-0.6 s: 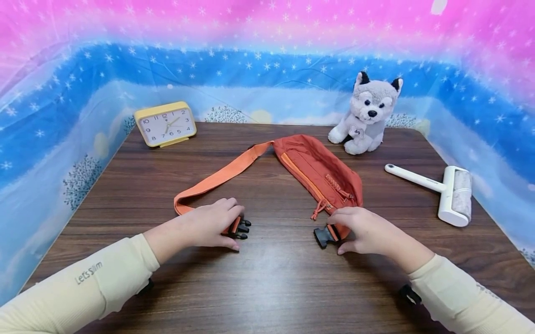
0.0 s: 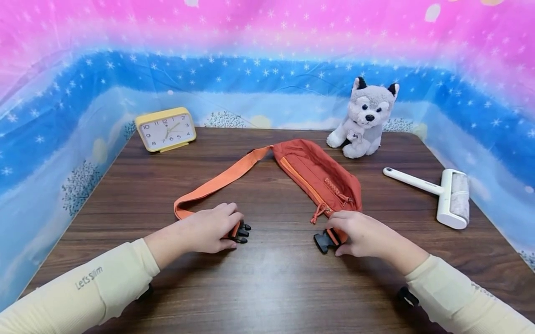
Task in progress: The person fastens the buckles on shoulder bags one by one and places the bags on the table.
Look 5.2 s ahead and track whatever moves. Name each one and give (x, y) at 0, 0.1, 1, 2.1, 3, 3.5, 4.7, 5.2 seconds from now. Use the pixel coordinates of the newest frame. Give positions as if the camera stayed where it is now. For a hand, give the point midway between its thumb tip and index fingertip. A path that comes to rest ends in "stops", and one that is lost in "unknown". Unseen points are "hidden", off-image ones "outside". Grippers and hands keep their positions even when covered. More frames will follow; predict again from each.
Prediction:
left hand: (236, 232) (235, 232) (233, 232) (233, 219) (237, 215) (242, 216) (253, 217) (258, 217)
right hand: (321, 238) (322, 238) (321, 238) (323, 225) (320, 218) (317, 217) (314, 218) (312, 218)

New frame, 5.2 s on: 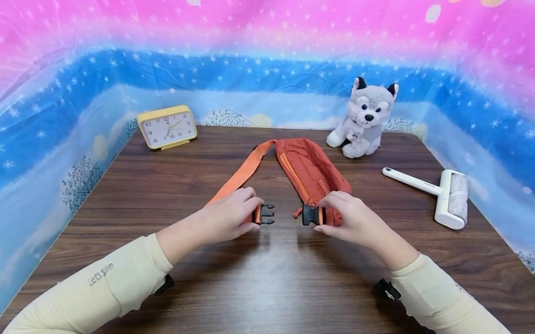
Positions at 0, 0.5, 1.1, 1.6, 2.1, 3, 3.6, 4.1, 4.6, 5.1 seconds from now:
left hand: (257, 214) (260, 214) (263, 213) (266, 214) (268, 214) (271, 214) stops
right hand: (310, 216) (308, 215) (306, 216) (306, 216) (304, 216) (302, 215) (300, 216) (298, 216) stops

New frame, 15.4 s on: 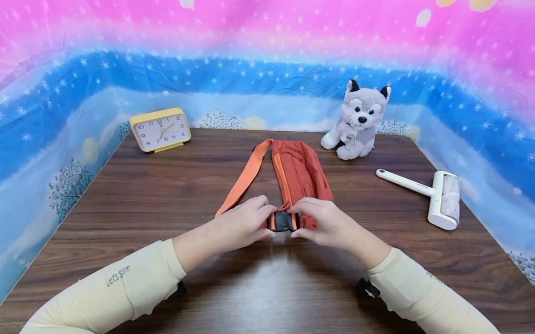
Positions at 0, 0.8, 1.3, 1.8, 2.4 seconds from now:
left hand: (271, 220) (267, 225) (266, 230) (266, 232) unknown
right hand: (285, 222) (281, 227) (280, 231) (279, 232) unknown

